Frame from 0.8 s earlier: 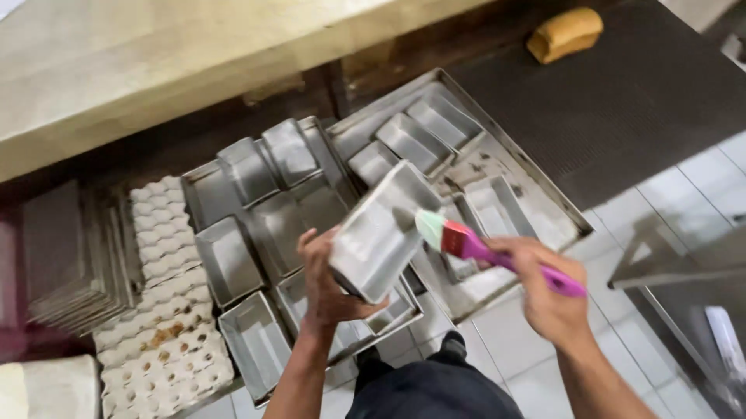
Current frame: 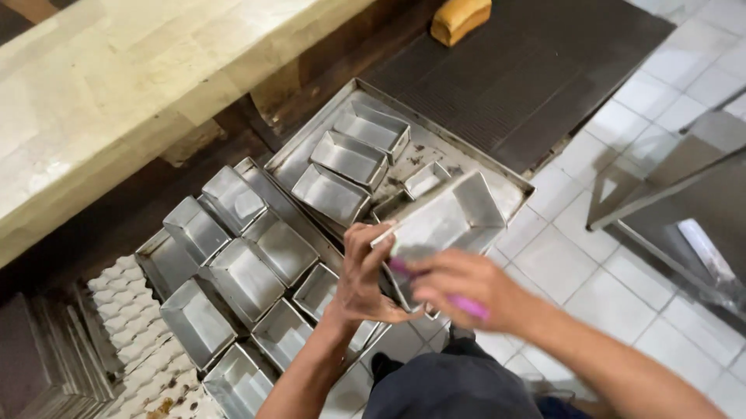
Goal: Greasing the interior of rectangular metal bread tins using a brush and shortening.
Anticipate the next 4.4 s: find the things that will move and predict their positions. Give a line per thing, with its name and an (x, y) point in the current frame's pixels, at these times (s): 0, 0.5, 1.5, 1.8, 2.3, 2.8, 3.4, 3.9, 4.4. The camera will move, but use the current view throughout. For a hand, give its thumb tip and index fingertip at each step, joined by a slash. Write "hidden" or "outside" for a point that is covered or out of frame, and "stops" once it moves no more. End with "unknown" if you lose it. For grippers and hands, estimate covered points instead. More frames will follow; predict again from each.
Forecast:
large rectangular metal bread tin: (438, 236) (430, 230) (435, 224) (434, 221) (435, 227) (416, 230) (437, 217) (441, 230) (466, 311)
pastry brush with magenta handle: (431, 289) (441, 270) (514, 201) (490, 215) (495, 203) (501, 250) (485, 272) (478, 298) (458, 281)
left hand: (425, 303)/(386, 237) (416, 296)/(401, 249) (431, 294)/(415, 227) (433, 288)/(419, 223) (429, 291)/(419, 223) (395, 281)/(405, 299) (404, 270)/(413, 285) (396, 274)/(405, 254) (399, 315)/(390, 185)
right hand: (427, 282)/(425, 282) (443, 245)/(429, 260) (502, 200)/(496, 193) (493, 211)/(488, 206) (489, 199)/(483, 193) (494, 273)/(486, 266) (477, 282)/(472, 288) (482, 313)/(472, 317) (465, 309)/(451, 309)

